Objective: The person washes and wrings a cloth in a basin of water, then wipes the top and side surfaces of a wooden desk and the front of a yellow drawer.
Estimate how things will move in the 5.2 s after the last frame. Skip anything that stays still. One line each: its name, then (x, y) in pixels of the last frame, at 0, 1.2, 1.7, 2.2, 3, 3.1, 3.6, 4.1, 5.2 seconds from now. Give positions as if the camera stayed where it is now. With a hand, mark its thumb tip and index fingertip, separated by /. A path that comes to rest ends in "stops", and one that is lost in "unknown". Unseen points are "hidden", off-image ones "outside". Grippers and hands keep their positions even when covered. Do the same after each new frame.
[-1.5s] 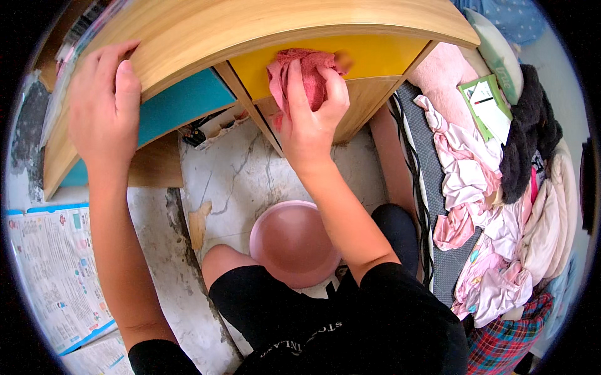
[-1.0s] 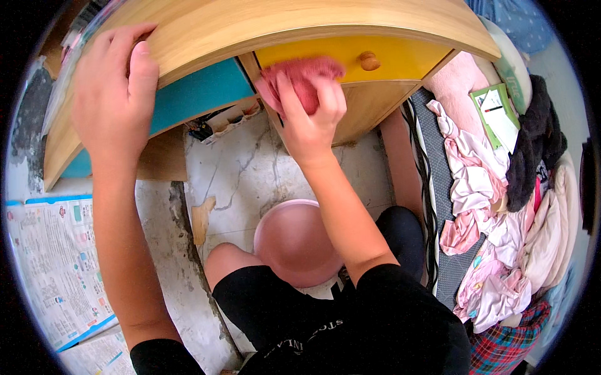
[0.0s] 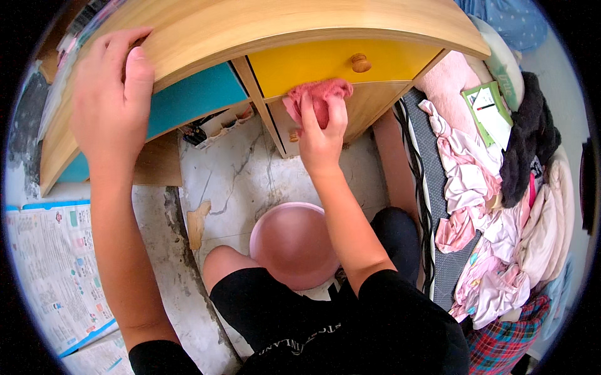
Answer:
pink cloth: (316, 100) (412, 75) (348, 98) (397, 95) (368, 81) (367, 82) (255, 77) (373, 94) (394, 93)
left hand: (141, 51)/(146, 31) (134, 55)/(143, 33) (139, 50)/(144, 33) (136, 53)/(143, 33) (141, 53)/(146, 34) (142, 52)/(147, 34) (144, 53)/(147, 37) (139, 54)/(145, 33) (350, 96)/(340, 93)
right hand: (305, 111)/(304, 92) (400, 84)/(408, 60) (335, 106)/(353, 83) (384, 100)/(403, 74) (365, 93)/(372, 54) (359, 93)/(370, 54) (247, 97)/(246, 72) (357, 100)/(371, 79) (386, 107)/(396, 83)

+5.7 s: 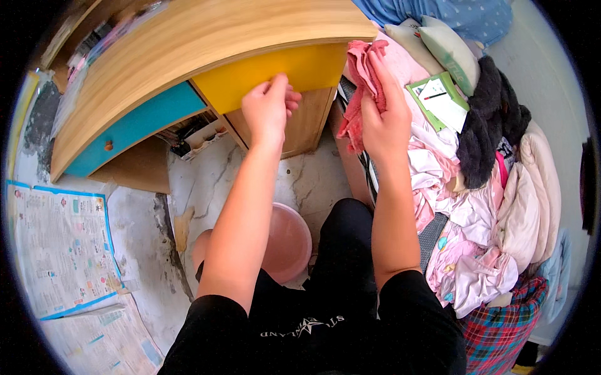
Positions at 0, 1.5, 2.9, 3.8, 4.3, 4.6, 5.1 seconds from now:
pink cloth: (363, 89) (210, 126) (358, 142) (344, 144) (343, 168) (349, 167) (331, 175)
yellow drawer with wooden knob: (270, 77) (295, 118) (294, 117) (289, 117) (289, 124) stops
left hand: (280, 74)/(290, 89) (232, 144)/(215, 129) (233, 147)/(217, 134) (229, 146)/(211, 133) (229, 153)/(209, 142) (228, 155)/(210, 143) (233, 155)/(215, 146)
right hand: (368, 94)/(372, 56) (227, 151)/(209, 119) (359, 134)/(373, 103) (350, 130)/(353, 110) (351, 145)/(343, 138) (349, 137)/(342, 126) (324, 149)/(311, 136)

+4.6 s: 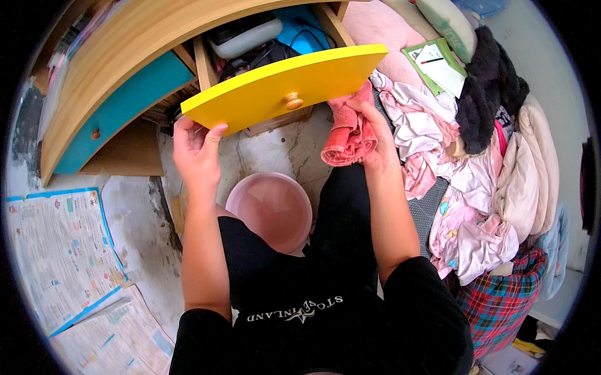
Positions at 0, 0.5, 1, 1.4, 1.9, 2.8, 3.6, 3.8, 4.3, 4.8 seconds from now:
pink cloth: (349, 129) (331, 138) (330, 139) (335, 137) (333, 136) (367, 110) (223, 85) (358, 41) (203, 100) (202, 97)
yellow drawer with wooden knob: (285, 88) (288, 89) (292, 87) (289, 88) (289, 87) (288, 83) (297, 81) (298, 82) (298, 80) (292, 81)
left hand: (222, 124)/(201, 113) (226, 123)/(207, 116) (229, 121)/(211, 115) (226, 121)/(206, 115) (227, 121)/(207, 114) (225, 118)/(207, 112) (227, 117)/(213, 108) (234, 113)/(219, 109) (228, 118)/(215, 108) (227, 115)/(211, 109)
right hand: (348, 99)/(340, 88) (323, 112)/(308, 99) (319, 114)/(306, 95) (331, 110)/(316, 92) (331, 110)/(320, 91) (363, 90)/(360, 72) (253, 102)/(230, 51) (369, 55)/(368, 17) (232, 115)/(211, 66) (224, 102)/(191, 40)

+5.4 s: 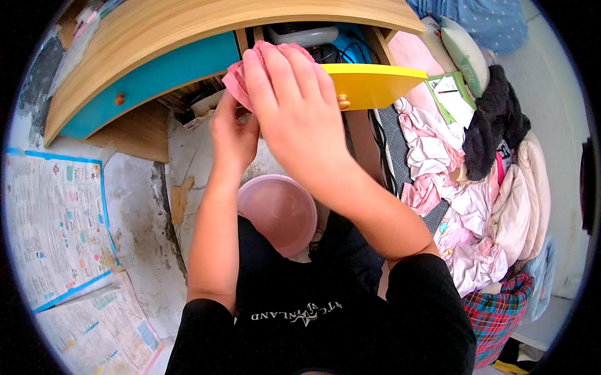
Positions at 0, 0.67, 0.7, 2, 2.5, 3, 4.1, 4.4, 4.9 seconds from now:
pink cloth: (255, 75) (388, 111) (386, 112) (302, 151) (260, 165) (251, 169) (263, 132) (261, 115) (258, 94)
yellow drawer with wooden knob: (333, 89) (327, 86) (326, 86) (326, 86) (329, 85) (339, 83) (332, 76) stops
left hand: (266, 106)/(251, 99) (263, 104)/(246, 98) (263, 104)/(247, 98) (262, 105)/(246, 96) (260, 105)/(244, 92) (242, 166)/(251, 157) (261, 117)/(252, 99) (261, 112)/(245, 90) (260, 91)/(236, 63)
right hand: (270, 98)/(265, 55) (395, 98)/(406, 68) (393, 100)/(404, 71) (313, 123)/(300, 111) (261, 136)/(252, 128) (254, 160)/(255, 142) (335, 104)/(349, 94) (333, 102)/(347, 93) (331, 99)/(345, 93)

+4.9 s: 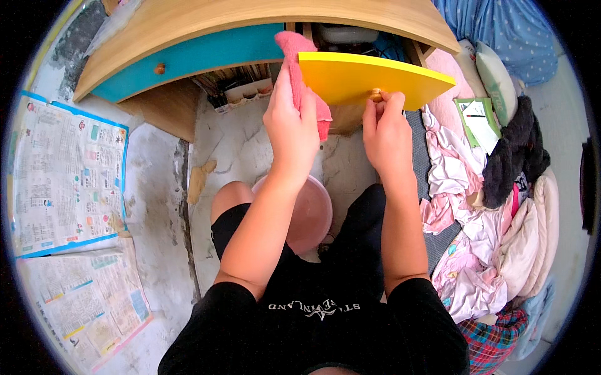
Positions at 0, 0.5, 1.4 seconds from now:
pink cloth: (303, 84) (304, 109) (301, 150)
left hand: (306, 82)/(287, 52) (307, 114)/(289, 89) (285, 145)/(285, 114)
right hand: (370, 103)/(383, 99) (369, 102)/(381, 97) (361, 120)/(369, 107)

